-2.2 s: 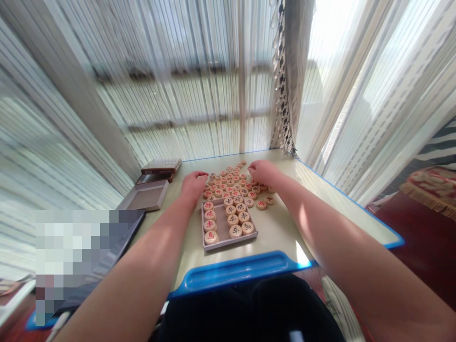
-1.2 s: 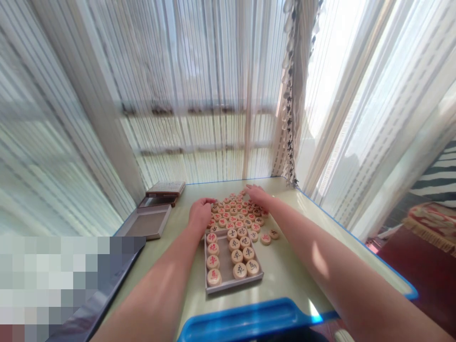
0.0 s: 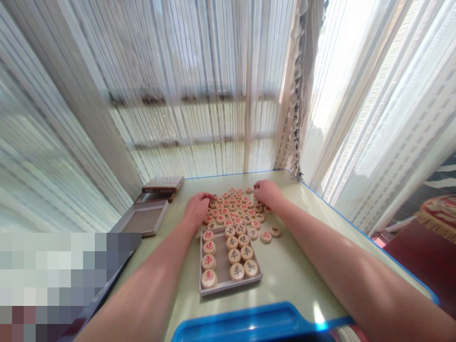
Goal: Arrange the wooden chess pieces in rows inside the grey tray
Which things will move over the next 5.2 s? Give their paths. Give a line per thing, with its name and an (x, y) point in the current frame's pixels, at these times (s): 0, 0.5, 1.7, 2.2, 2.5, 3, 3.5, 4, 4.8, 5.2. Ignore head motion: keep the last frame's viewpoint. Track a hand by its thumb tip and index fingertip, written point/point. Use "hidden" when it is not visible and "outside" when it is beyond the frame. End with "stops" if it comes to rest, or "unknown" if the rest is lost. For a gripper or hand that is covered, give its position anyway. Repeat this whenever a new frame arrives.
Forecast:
round wooden chess piece with red character: hidden hidden hidden (223, 194) (223, 195) (219, 196) (216, 218) (221, 238) (221, 234) (221, 234)
left hand: (209, 202)/(214, 199) (209, 201)/(214, 199) (210, 195)/(213, 191) (223, 197)/(222, 198) (222, 198)/(222, 200) (220, 194)/(221, 200) (209, 197)/(213, 200) (214, 200)/(217, 204) (215, 202)/(217, 209) (216, 202)/(217, 208)
right hand: (256, 190)/(254, 188) (258, 185)/(256, 187) (241, 188)/(241, 183) (225, 193)/(227, 188) (224, 195)/(225, 192) (222, 200)/(219, 194) (220, 227)/(219, 220) (224, 241)/(225, 238) stops

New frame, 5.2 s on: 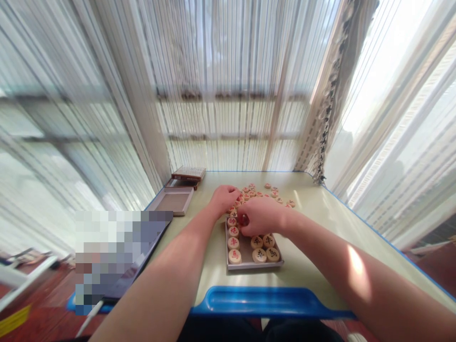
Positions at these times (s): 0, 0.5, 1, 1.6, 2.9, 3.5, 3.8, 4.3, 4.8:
left hand: (239, 194)/(240, 200) (240, 194)/(241, 201) (228, 187)/(230, 192) (234, 186)/(235, 190) (231, 201)/(239, 194) (233, 191)/(238, 187) (245, 194)/(245, 193) (243, 192)/(245, 192) (229, 186)/(231, 196)
right hand: (245, 228)/(245, 225) (244, 225)/(245, 224) (263, 189)/(263, 190) (262, 192)/(259, 194) (258, 194)/(254, 196) (253, 196)/(255, 195) (247, 188)/(249, 186) (249, 191)/(247, 187) (250, 190)/(247, 183)

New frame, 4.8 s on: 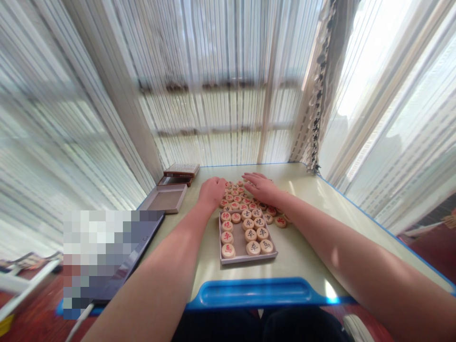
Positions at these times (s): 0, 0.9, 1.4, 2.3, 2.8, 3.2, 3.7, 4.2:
left hand: (222, 180)/(225, 190) (215, 190)/(215, 192) (216, 186)/(212, 181) (239, 182)/(238, 188) stops
right hand: (244, 184)/(241, 177) (252, 187)/(250, 190) (253, 189)/(253, 188) (240, 186)/(240, 178) (241, 187)/(239, 182) stops

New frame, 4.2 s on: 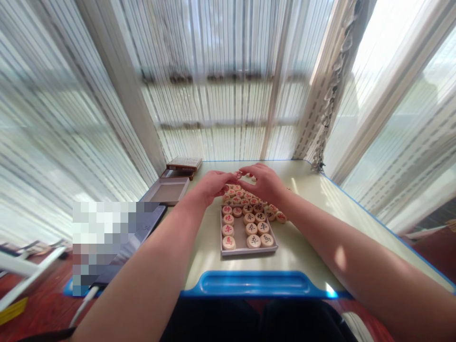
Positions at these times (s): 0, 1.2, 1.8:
round wooden chess piece with red character: (238, 176) (237, 210) (237, 211)
left hand: (239, 176)/(239, 181) (223, 178)/(224, 183) (223, 175)/(224, 180)
right hand: (240, 180)/(238, 175) (238, 210)/(236, 203) (238, 213)/(236, 205)

